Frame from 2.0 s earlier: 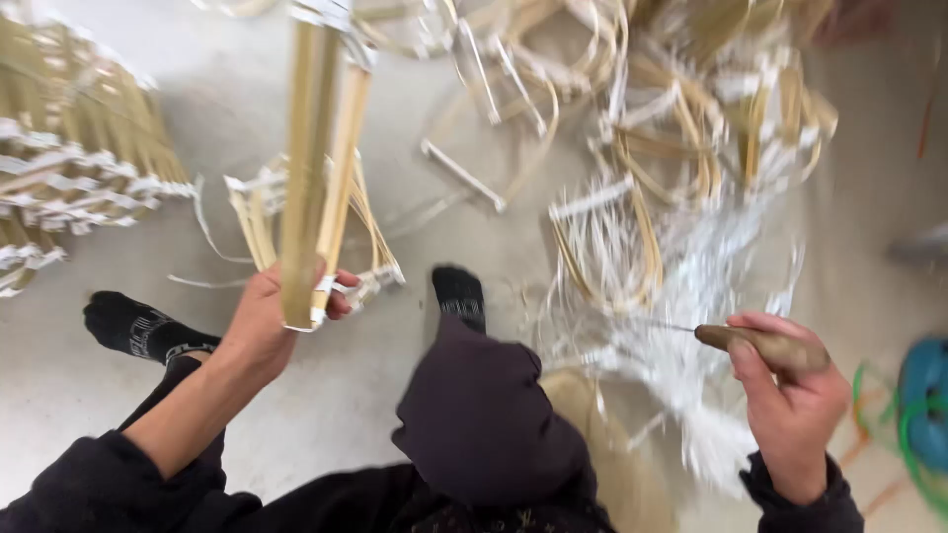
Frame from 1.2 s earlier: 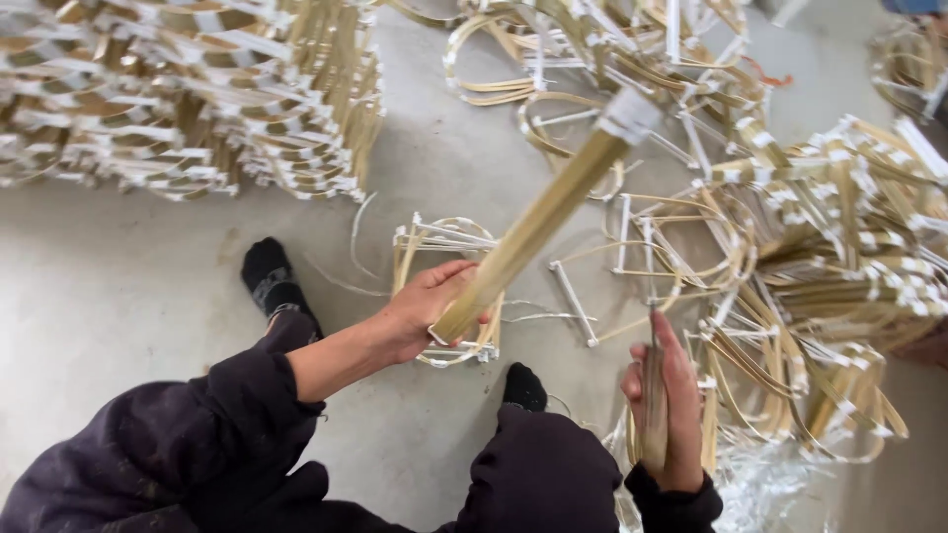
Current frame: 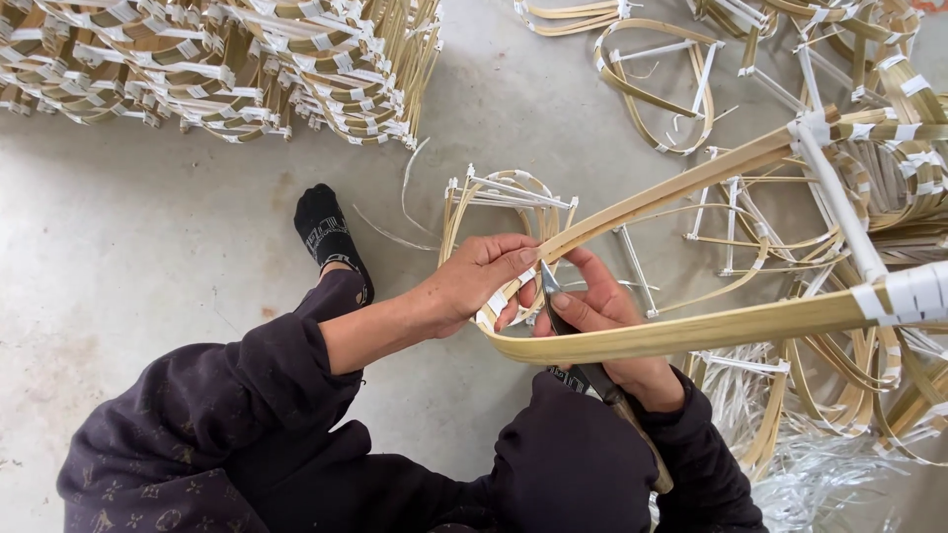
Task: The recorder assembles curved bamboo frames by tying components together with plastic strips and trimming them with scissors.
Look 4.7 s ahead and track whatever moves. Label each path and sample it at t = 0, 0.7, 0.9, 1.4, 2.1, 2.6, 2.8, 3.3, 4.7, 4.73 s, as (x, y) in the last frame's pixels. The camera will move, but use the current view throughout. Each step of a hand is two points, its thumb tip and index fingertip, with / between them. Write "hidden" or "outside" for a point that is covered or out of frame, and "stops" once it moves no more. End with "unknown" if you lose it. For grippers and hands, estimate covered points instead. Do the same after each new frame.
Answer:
wooden-handled knife: (604, 385) (609, 373) (602, 369) (591, 329) (597, 358) (595, 357) (604, 360) (599, 353) (578, 321) (583, 324)
bunch of curved bamboo frames: (704, 259) (714, 247) (717, 257) (722, 270) (716, 240) (709, 248) (712, 249) (709, 241) (696, 260) (696, 267)

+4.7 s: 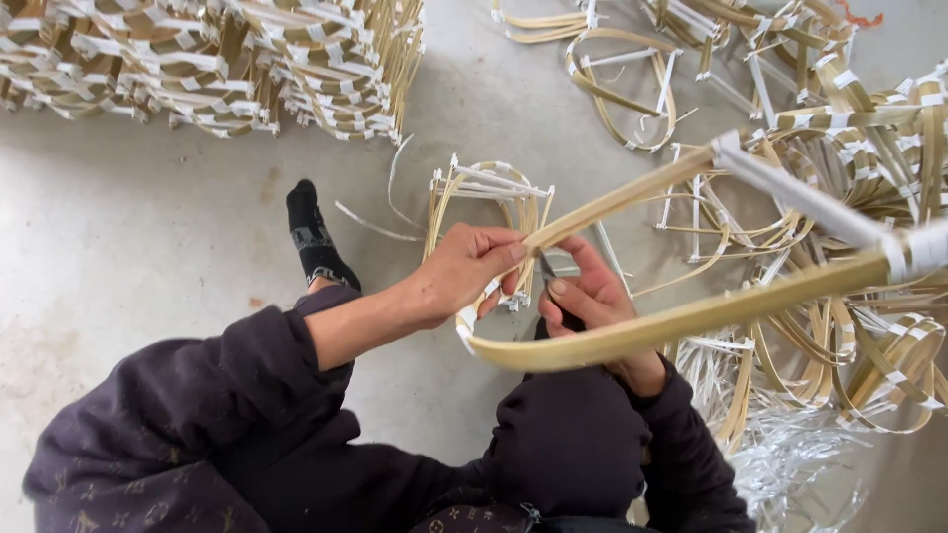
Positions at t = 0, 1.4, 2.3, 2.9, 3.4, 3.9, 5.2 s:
wooden-handled knife: (570, 318) (619, 351) (614, 334) (602, 341) (618, 351) (597, 370) (565, 313)
bunch of curved bamboo frames: (674, 259) (603, 286) (585, 311) (634, 279) (629, 314) (641, 250) (667, 310)
left hand: (524, 248)/(542, 264) (522, 251)/(532, 267) (519, 248)/(524, 243) (537, 232)/(532, 250) (525, 248)/(539, 252) (512, 233)/(528, 239) (537, 275)/(549, 287)
right hand: (554, 286)/(543, 242) (599, 270)/(587, 225) (603, 226)/(565, 192) (561, 236)/(536, 207) (612, 237)/(565, 212) (566, 291)/(551, 241) (563, 303)/(562, 258)

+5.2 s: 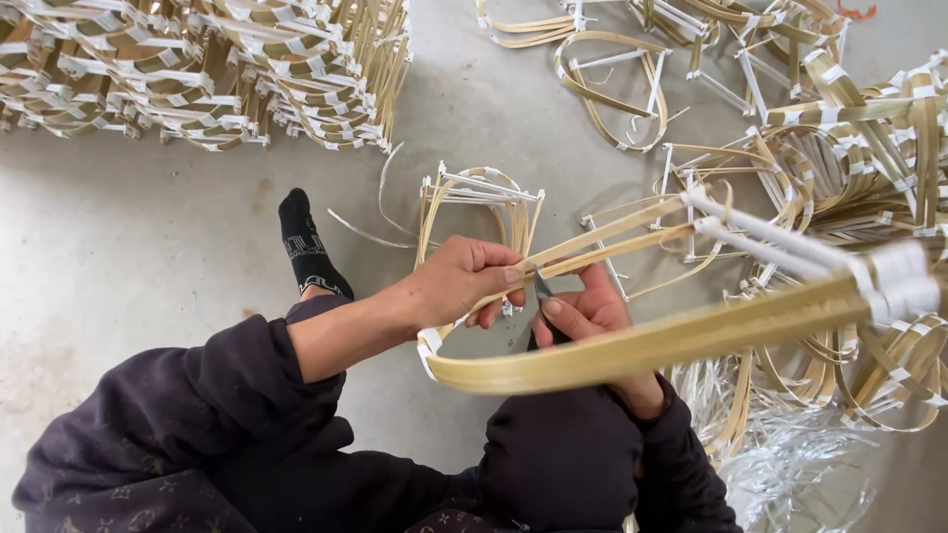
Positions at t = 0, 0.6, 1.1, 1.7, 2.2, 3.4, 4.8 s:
wooden-handled knife: (551, 311) (545, 308) (624, 323) (608, 301) (617, 320) (598, 231) hidden
bunch of curved bamboo frames: (652, 303) (642, 294) (577, 331) (562, 326) (552, 331) (580, 255) (481, 266)
left hand: (521, 274)/(534, 285) (513, 274)/(524, 285) (480, 295)/(491, 306) (482, 287)/(496, 293) (468, 292)/(483, 298) (483, 271)/(502, 272) (411, 241)/(418, 233)
right hand: (548, 301)/(546, 256) (542, 297)/(537, 262) (617, 293)/(605, 268) (609, 296)/(607, 248) (616, 298)/(608, 260) (581, 244)/(606, 204) (562, 313)/(540, 302)

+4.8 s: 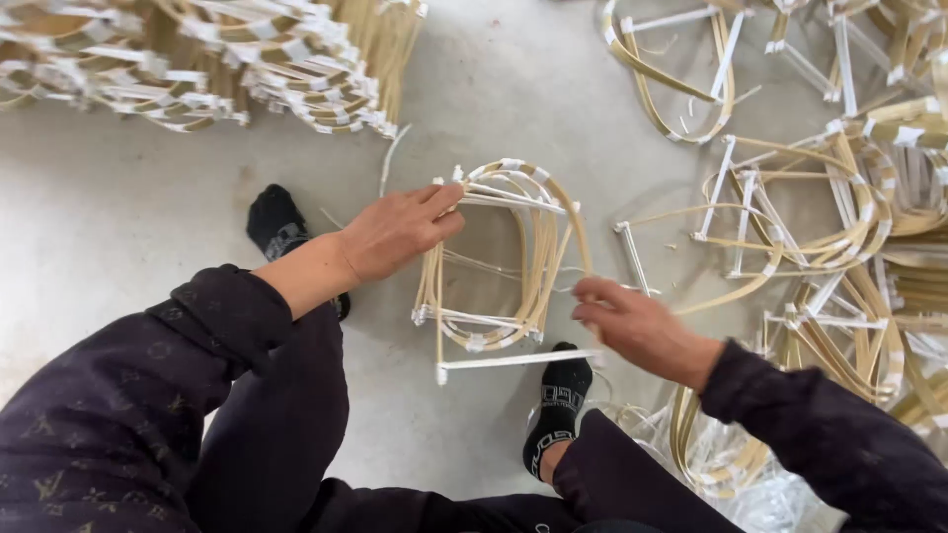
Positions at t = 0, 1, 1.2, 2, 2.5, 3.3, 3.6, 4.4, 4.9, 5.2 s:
bunch of curved bamboo frames: (512, 266) (486, 261) hidden hidden hidden hidden hidden hidden hidden hidden
curved bamboo frame with white crossbar: (696, 259) (643, 191) (507, 248) (498, 254) hidden hidden hidden hidden hidden hidden
curved bamboo frame with white crossbar: (792, 195) (792, 195) (792, 195) (596, 208) (490, 266) (484, 264) (484, 264) hidden hidden hidden
curved bamboo frame with white crossbar: (812, 219) (812, 219) (812, 219) (812, 219) (812, 219) (812, 219) (812, 219) (561, 255) (499, 246) (509, 248)
left hand: (432, 232)/(441, 224) (440, 242)/(443, 204) (420, 204)/(427, 199) (430, 204)/(427, 187) (431, 254)/(432, 208) (433, 255)/(412, 192) (429, 255)/(423, 195) (429, 222)/(419, 201) (438, 223)/(418, 185) (409, 205)/(436, 203)
right hand: (600, 324)/(577, 312) (721, 219)/(673, 217) (597, 254)/(575, 252) (635, 280)/(634, 257) (638, 253)/(655, 207) (589, 261)/(606, 214) (739, 291)/(746, 265) (668, 205)/(631, 205) (563, 251)/(553, 216) (588, 226)/(549, 225)

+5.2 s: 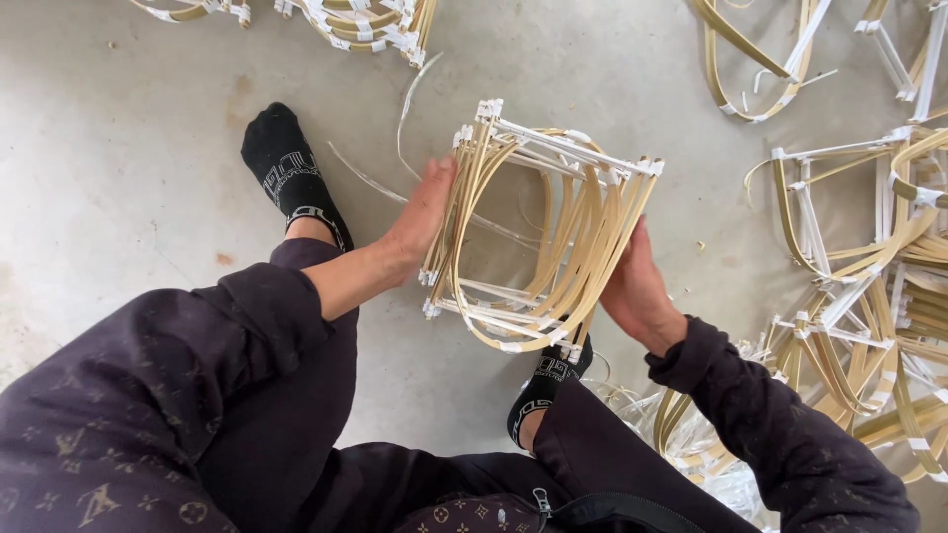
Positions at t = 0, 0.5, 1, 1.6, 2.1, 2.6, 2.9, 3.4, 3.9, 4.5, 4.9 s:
white plastic strip: (373, 184) (373, 184) (373, 184) (441, 220) (380, 197) (416, 256) (472, 227) (473, 205) (481, 213) (497, 219) (495, 181)
left hand: (448, 159)/(473, 160) (429, 160)/(464, 173) (451, 177)/(482, 200) (408, 219)/(416, 208) (311, 188)/(320, 186) (417, 235)/(447, 223) (442, 227)/(455, 219) (454, 206)/(469, 198) (480, 222)/(484, 220) (473, 247)/(495, 234) (434, 169)/(445, 182)
right hand: (639, 216)/(592, 206) (638, 210)/(576, 207) (578, 233)/(550, 244) (683, 162)/(664, 143) (494, 249)/(484, 233) (494, 248)/(507, 249) (514, 249)/(508, 243) (526, 247)/(509, 223) (497, 215)/(490, 191) (491, 223)/(485, 233) (548, 174)/(544, 188)

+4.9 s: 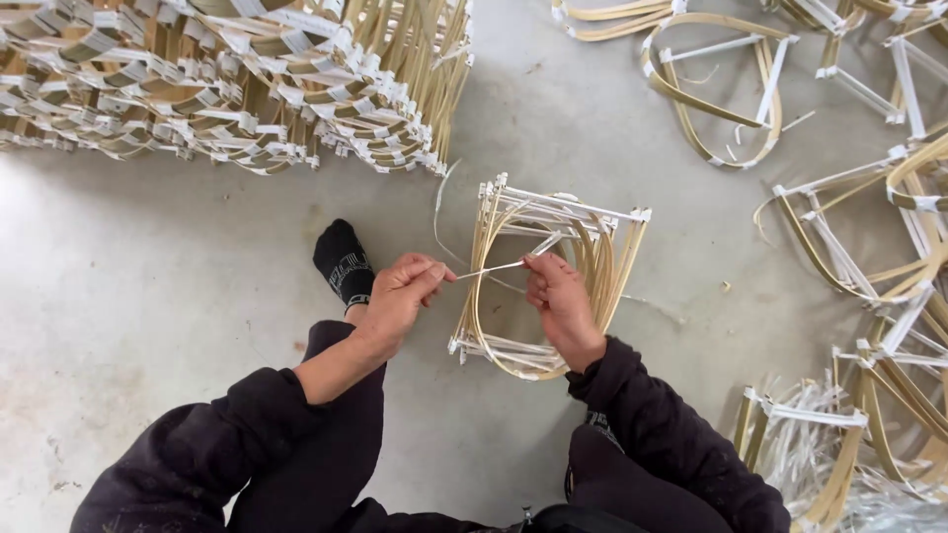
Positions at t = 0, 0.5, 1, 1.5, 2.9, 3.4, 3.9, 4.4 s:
white plastic strip: (486, 271) (476, 290) (514, 267) (500, 270) (479, 277) (479, 283) (493, 248) (450, 261)
white plastic strip: (649, 305) (649, 305) (649, 305) (649, 305) (649, 305) (649, 305) (649, 305) (563, 306)
left hand: (440, 271)/(451, 280) (442, 253)/(435, 278) (505, 269)/(503, 284) (498, 288)/(494, 261) (465, 284)/(463, 280) (461, 296)/(453, 288) (485, 296)/(485, 284) (501, 306)/(508, 298)
right hand: (531, 259)/(530, 270) (533, 268)/(538, 281) (523, 268)/(511, 258) (512, 282)/(505, 270) (493, 282)/(483, 279) (492, 285)/(488, 277) (539, 271)/(537, 248) (586, 312)/(591, 306)

